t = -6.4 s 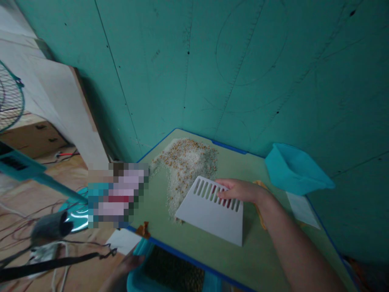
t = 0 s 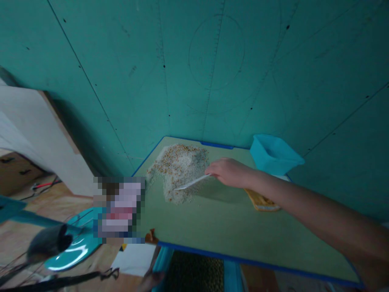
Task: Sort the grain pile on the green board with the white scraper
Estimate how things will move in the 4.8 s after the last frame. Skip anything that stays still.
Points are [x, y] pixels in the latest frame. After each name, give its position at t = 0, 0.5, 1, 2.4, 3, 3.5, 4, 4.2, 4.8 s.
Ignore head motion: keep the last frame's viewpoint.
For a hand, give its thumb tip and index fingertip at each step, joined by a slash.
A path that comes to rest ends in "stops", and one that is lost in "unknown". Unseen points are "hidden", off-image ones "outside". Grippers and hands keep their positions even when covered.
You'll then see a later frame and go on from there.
white slotted scraper: [193, 182] [202, 185] [204, 168] [199, 186] [199, 188] [199, 191] [197, 192] [195, 196] [207, 193]
blue plastic tub with beans: [196, 273] [195, 278] [194, 283] [204, 284] [203, 284] [204, 283] [195, 278] [195, 276] [201, 276]
right hand: [213, 175]/[207, 177] [223, 178]/[214, 180] [218, 166]/[211, 162] [214, 180]/[206, 181] [215, 183]/[208, 184] [214, 184]/[209, 187] [212, 186]/[205, 189] [211, 188]/[203, 189] [217, 184]/[214, 186]

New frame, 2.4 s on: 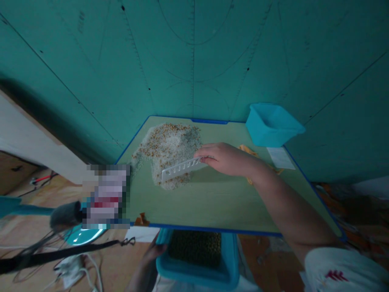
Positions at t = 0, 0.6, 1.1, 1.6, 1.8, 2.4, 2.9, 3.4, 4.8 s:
white slotted scraper: [184, 168] [184, 171] [184, 173] [181, 175] [179, 179] [193, 175] [195, 173] [194, 179] [174, 214]
blue plastic tub with beans: [197, 255] [196, 254] [197, 254] [192, 247] [192, 245] [196, 246] [198, 251] [195, 249] [184, 256]
left hand: [165, 243]/[170, 225] [165, 242]/[169, 225] [165, 243]/[169, 222] [155, 248]/[152, 242] [156, 249]/[152, 249] [162, 245]/[155, 242] [165, 242]/[170, 225] [159, 242]/[164, 225] [154, 245]/[162, 227]
right hand: [201, 160]/[193, 162] [201, 163]/[194, 165] [200, 165]/[195, 168] [197, 167]/[190, 170] [196, 170]/[189, 171] [205, 164]/[201, 167] [205, 162]/[202, 164] [203, 167]/[200, 169] [196, 230]/[184, 222]

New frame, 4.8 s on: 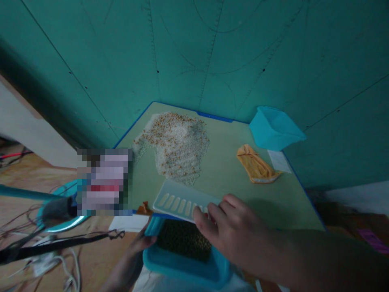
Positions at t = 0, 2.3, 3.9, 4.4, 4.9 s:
white slotted scraper: [185, 204] [211, 165] [212, 174] [216, 174] [220, 180]
blue plastic tub with beans: [185, 246] [190, 244] [187, 239] [187, 237] [188, 240]
left hand: [154, 234]/[162, 217] [152, 233]/[156, 220] [151, 231]/[155, 220] [150, 232]/[149, 223] [152, 233]/[154, 219]
right hand: [209, 221]/[195, 212] [235, 170]/[225, 168] [234, 176]/[229, 177] [236, 178]/[230, 178] [242, 184]/[235, 184]

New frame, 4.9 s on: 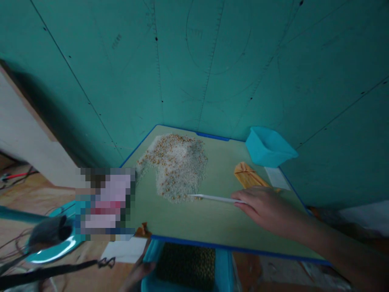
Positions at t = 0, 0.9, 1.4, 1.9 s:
white slotted scraper: [218, 199] [227, 207] [230, 213] [236, 224]
blue plastic tub with beans: [188, 268] [192, 266] [190, 265] [196, 267]
left hand: [151, 258]/[154, 242] [155, 254]/[161, 234] [153, 247]/[153, 226] [163, 250]/[170, 232]
right hand: [239, 203]/[233, 203] [250, 211]/[243, 213] [255, 217]/[247, 219] [270, 233]/[255, 233]

